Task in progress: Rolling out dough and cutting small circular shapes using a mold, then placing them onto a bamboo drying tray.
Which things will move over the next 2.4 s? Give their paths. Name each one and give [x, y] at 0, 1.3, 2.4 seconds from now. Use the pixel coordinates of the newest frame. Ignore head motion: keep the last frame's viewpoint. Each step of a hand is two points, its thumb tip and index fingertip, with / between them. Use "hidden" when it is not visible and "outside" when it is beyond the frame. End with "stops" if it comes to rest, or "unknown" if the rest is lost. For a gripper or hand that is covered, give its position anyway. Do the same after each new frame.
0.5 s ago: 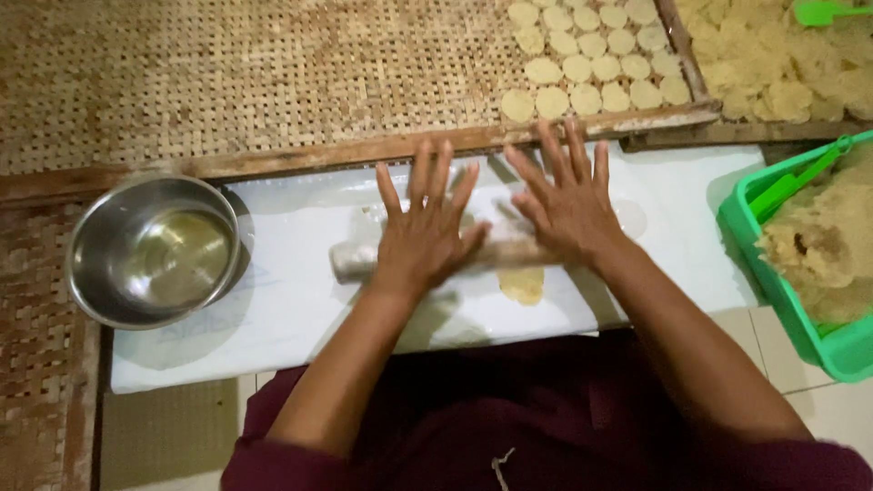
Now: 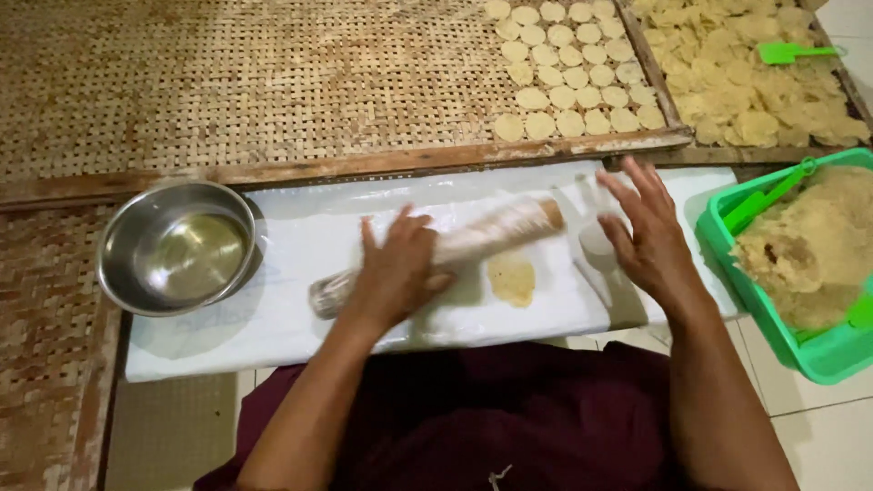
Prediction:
plastic-wrapped wooden rolling pin: [436, 254] [399, 234] [406, 232]
small translucent round cup mold: [596, 243] [496, 258] [506, 262]
left hand: [448, 286]/[435, 240] [437, 238]/[403, 194] [435, 244]/[404, 197]
right hand: [603, 222]/[601, 176] [519, 279]/[493, 250] [521, 280]/[500, 247]

